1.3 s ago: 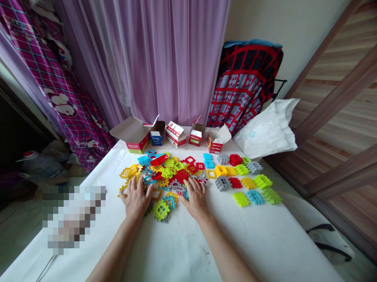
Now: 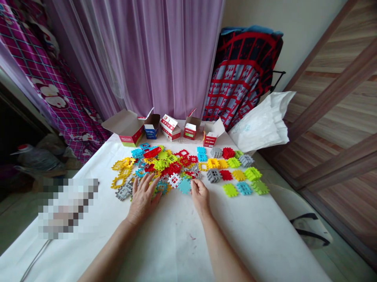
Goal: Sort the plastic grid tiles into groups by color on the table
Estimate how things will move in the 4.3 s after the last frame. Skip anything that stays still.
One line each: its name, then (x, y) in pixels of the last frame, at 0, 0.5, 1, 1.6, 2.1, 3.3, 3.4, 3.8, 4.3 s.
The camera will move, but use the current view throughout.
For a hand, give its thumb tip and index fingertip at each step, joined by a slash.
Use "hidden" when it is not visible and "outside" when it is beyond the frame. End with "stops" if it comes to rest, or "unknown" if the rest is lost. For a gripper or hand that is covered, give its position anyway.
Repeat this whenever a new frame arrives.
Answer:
solid light blue tile: (185, 186) (183, 187) (185, 184) (181, 187) (178, 189) (183, 193) (184, 193) (197, 150) (193, 148)
left hand: (158, 191)/(160, 179) (170, 185)/(176, 179) (157, 180)/(159, 169) (178, 187)/(175, 188) (175, 185)/(172, 189) (172, 194)/(173, 195) (171, 193)/(172, 195) (138, 176)/(140, 175) (132, 176)/(135, 177)
right hand: (192, 181)/(189, 183) (189, 181)/(188, 184) (191, 179)/(190, 182) (187, 183)/(186, 184) (181, 194)/(181, 179) (184, 203)/(185, 188) (186, 202)/(186, 186) (197, 156)/(199, 146) (194, 152)/(195, 145)

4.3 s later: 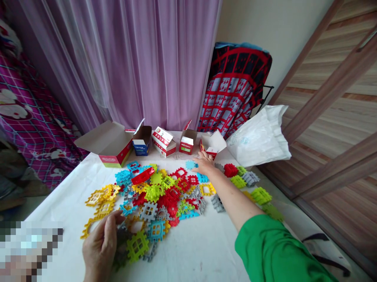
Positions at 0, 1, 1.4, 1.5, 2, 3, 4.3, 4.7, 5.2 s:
lime green open frame tile: (120, 259) (120, 259) hidden hidden hidden (144, 243) (165, 234) (171, 241) (177, 245)
left hand: (114, 219)/(118, 216) (117, 218)/(122, 216) (119, 217)/(123, 215) (118, 217)/(123, 214) (124, 225)/(129, 221) (140, 250)/(140, 231) (158, 235)/(159, 221) (165, 241)/(164, 229) (169, 247)/(168, 238)
right hand: (193, 170)/(193, 161) (193, 170)/(187, 165) (193, 170)/(185, 166) (192, 169)/(185, 164) (179, 228)/(170, 224) (183, 230)/(176, 225) (183, 234)/(178, 221) (181, 233)/(176, 223) (183, 230)/(181, 223)

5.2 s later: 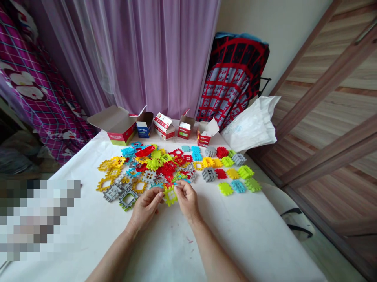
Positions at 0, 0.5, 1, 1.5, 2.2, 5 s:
lime green open frame tile: (170, 196) (171, 195) (168, 193) (170, 198) (168, 195) (247, 168)
left hand: (164, 193)/(164, 193) (166, 196)/(161, 196) (160, 193)/(158, 191) (167, 201)/(164, 203) (166, 198)/(162, 201) unknown
right hand: (175, 187)/(174, 185) (175, 188)/(174, 185) (175, 190)/(171, 187) (175, 192)/(172, 189) (172, 201)/(167, 183) (254, 175)/(242, 165)

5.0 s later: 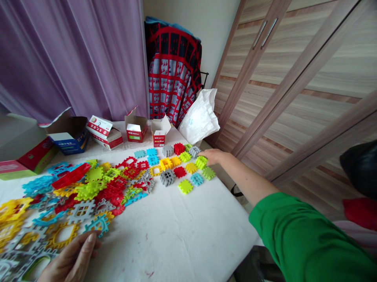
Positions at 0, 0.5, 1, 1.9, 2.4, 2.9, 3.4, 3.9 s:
right hand: (208, 166)/(198, 158) (205, 167)/(198, 160) (203, 167)/(198, 153) (198, 167)/(201, 157) (197, 157)/(195, 158) (131, 208)/(128, 209) (131, 211)/(129, 212) (130, 212)/(129, 215)

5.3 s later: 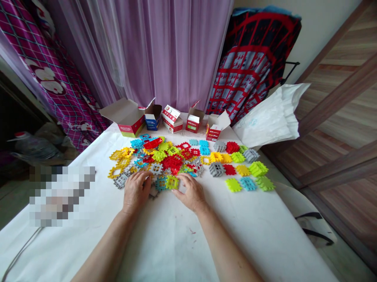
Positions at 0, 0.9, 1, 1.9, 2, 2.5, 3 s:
lime green four-hole grid tile: (171, 183) (186, 183) (186, 183) (187, 182) (188, 182) (189, 184) (189, 187)
right hand: (175, 190)/(175, 177) (195, 187)/(188, 175) (189, 187)/(187, 175) (190, 190)/(187, 176) (190, 190)/(187, 178) (194, 191)/(191, 182) (193, 195)/(191, 182)

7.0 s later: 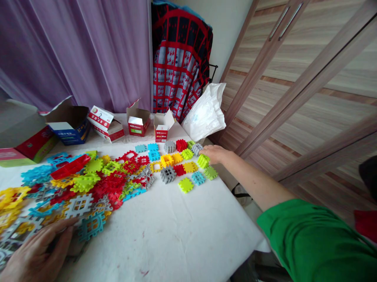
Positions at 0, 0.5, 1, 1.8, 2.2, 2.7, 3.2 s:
right hand: (208, 164)/(201, 157) (208, 165)/(198, 156) (185, 171)/(190, 164) (190, 172)/(192, 165) (191, 172)/(191, 165) (187, 175)/(175, 169) (186, 174)/(182, 166)

